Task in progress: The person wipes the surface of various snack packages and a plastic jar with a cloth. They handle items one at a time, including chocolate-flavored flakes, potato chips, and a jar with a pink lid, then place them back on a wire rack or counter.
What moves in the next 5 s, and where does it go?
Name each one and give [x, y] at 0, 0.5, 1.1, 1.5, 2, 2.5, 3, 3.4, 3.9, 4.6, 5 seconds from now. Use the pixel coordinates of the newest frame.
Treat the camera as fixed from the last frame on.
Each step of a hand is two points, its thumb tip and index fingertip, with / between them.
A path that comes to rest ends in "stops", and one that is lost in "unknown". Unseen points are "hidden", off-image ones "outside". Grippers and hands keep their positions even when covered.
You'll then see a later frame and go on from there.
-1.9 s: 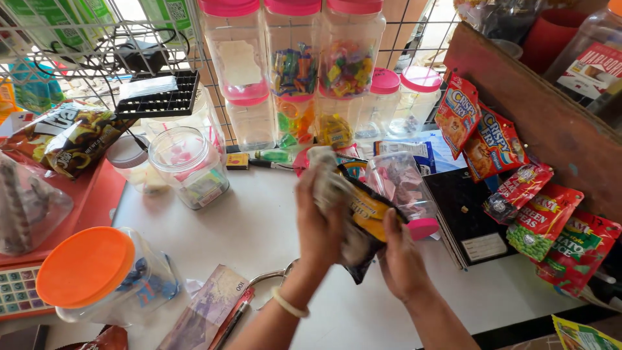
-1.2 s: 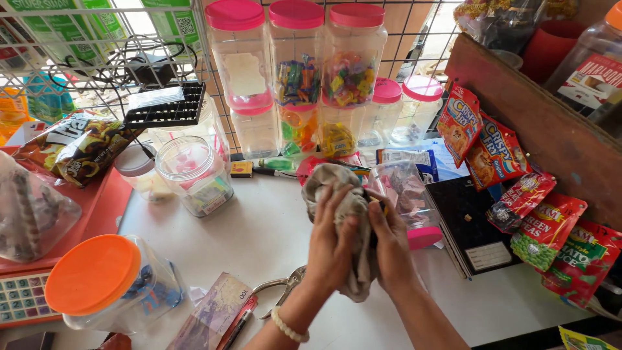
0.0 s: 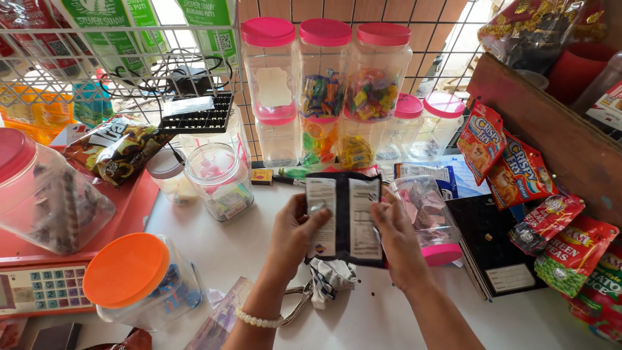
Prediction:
grey-beige wiping cloth: [331, 277] [331, 277] [331, 277] [331, 277] [331, 277] [343, 269] [349, 237] [406, 201] [343, 186] [389, 229] [373, 198]
dark blue and yellow snack packet: [344, 219] [339, 216] [325, 217] [325, 217] [325, 217] [341, 225] [363, 226] [346, 295] stops
brown Mang Juan chicharron bag: [117, 149] [117, 149] [109, 144] [173, 148] [369, 221] [416, 214] [428, 222] [401, 248] [389, 236] [377, 183] [395, 229]
left hand: [328, 210]/[321, 197] [228, 181]/[209, 174] [138, 148]/[121, 145] [215, 198]/[211, 184] [314, 225]/[308, 222] [325, 262]/[303, 217] [299, 228]/[300, 206] [389, 211]/[378, 171] [336, 189]/[329, 176] [388, 248]/[373, 204] [361, 203]/[354, 174]
right hand: [377, 204]/[372, 190] [358, 214]/[367, 196] [223, 249]/[224, 174] [321, 199]/[314, 170] [416, 209]/[391, 192] [460, 210]/[441, 190] [474, 208]/[458, 192] [413, 238]/[398, 221] [439, 216]/[404, 198] [414, 219]/[397, 188] [433, 222]/[408, 196]

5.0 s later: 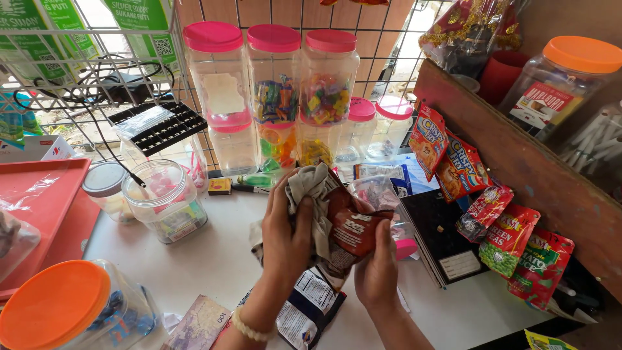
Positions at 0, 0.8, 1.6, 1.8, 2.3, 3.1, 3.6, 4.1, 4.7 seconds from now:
grey-beige wiping cloth: [311, 206] [309, 194] [307, 233] [294, 222] [280, 220] [290, 225] [304, 207] [294, 225] [297, 198]
brown Mang Juan chicharron bag: [348, 231] [345, 246] [358, 209] [356, 230] [329, 239] [342, 206] [347, 253] [355, 212] [337, 238]
left hand: [316, 208]/[307, 180] [324, 206]/[322, 183] [363, 285]/[367, 249] [303, 230]/[292, 209] [307, 224]/[298, 202] [345, 253]/[342, 224] [327, 215]/[320, 196] [345, 259]/[339, 229] [300, 200]/[293, 184]
right hand: [385, 219]/[362, 196] [375, 229]/[352, 210] [406, 207]/[374, 193] [414, 210]/[383, 202] [368, 199]/[383, 186] [365, 220]/[339, 214] [368, 224]/[336, 219] [399, 207]/[365, 193] [375, 224]/[338, 211]

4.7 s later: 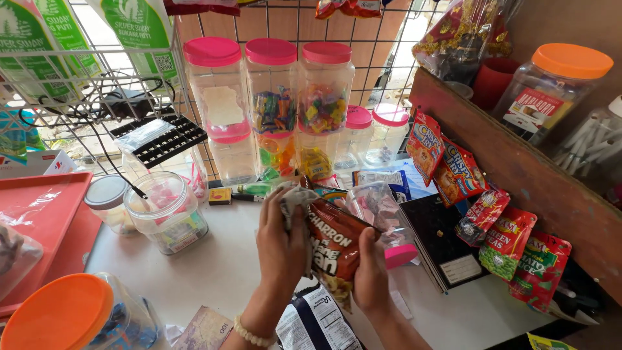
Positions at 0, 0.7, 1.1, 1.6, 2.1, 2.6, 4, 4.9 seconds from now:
grey-beige wiping cloth: [294, 206] [271, 239] [293, 225] [285, 219] [297, 200] [291, 208] [298, 216] [304, 226]
brown Mang Juan chicharron bag: [335, 245] [329, 245] [322, 195] [350, 230] [341, 249] [347, 239] [354, 241] [326, 214]
left hand: [298, 209]/[292, 193] [292, 236]/[293, 209] [333, 244]/[319, 215] [335, 242]/[335, 215] [320, 218]/[321, 193] [318, 220]/[313, 196] [334, 246]/[334, 219] [310, 224]/[300, 199]
right hand: [373, 231]/[336, 219] [379, 195]/[354, 187] [340, 217]/[334, 193] [355, 217]/[342, 211] [367, 229]/[341, 215] [392, 219]/[361, 201] [361, 220]/[336, 218] [333, 222]/[319, 204]

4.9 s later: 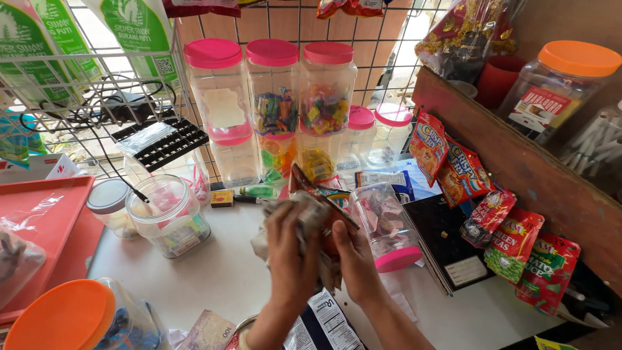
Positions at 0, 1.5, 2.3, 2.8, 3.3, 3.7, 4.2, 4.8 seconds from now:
grey-beige wiping cloth: [306, 228] [328, 252] [266, 233] hidden hidden hidden hidden hidden
brown Mang Juan chicharron bag: [328, 216] [344, 204] [285, 136] outside hidden hidden hidden hidden
left hand: [312, 226]/[302, 201] [330, 259]/[322, 233] [247, 158]/[255, 133] [67, 31]/[74, 3] unknown
right hand: [335, 224]/[321, 205] [397, 210]/[361, 191] [364, 117]/[327, 94] outside unknown

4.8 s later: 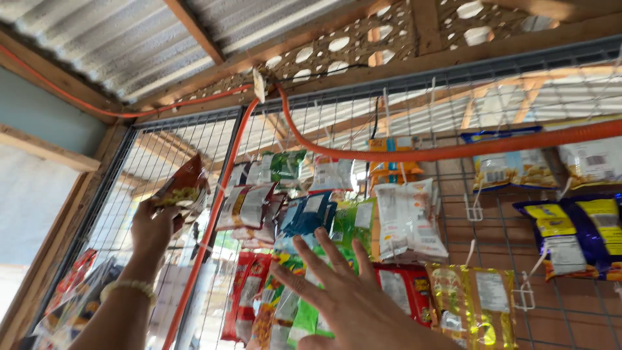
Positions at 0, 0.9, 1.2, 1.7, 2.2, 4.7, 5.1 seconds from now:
brown Mang Juan chicharron bag: [182, 192] [181, 183] [184, 182] [180, 174] [131, 236] hidden hidden
left hand: [178, 208]/[167, 198] [190, 205]/[187, 184] [191, 208]/[193, 188] [189, 206]/[189, 185] [152, 296]/[152, 263] unknown
right hand: outside/[280, 271] [289, 310]/[271, 251] [293, 314]/[277, 257] [297, 319]/[283, 259] [270, 337]/[254, 261] unknown

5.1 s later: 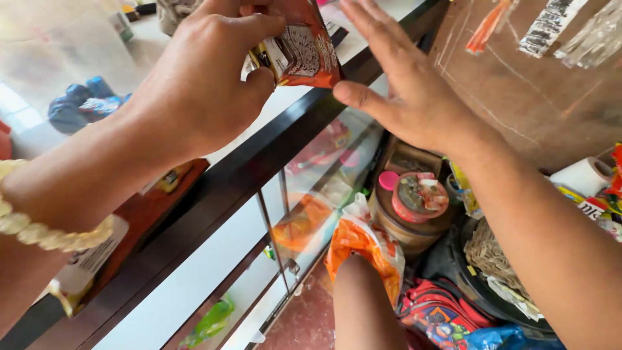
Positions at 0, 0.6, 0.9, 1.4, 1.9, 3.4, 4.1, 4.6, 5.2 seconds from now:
grey-beige wiping cloth: [175, 14] [175, 14] [175, 14] [175, 14] [175, 14] outside outside outside outside
brown Mang Juan chicharron bag: [296, 44] outside outside outside [254, 12] outside stops
left hand: [266, 75]/[283, 26] [351, 27]/outside outside outside [263, 70]/[266, 53] outside outside outside outside
right hand: [336, 94]/outside [376, 68]/outside [369, 26]/outside outside outside outside outside outside outside

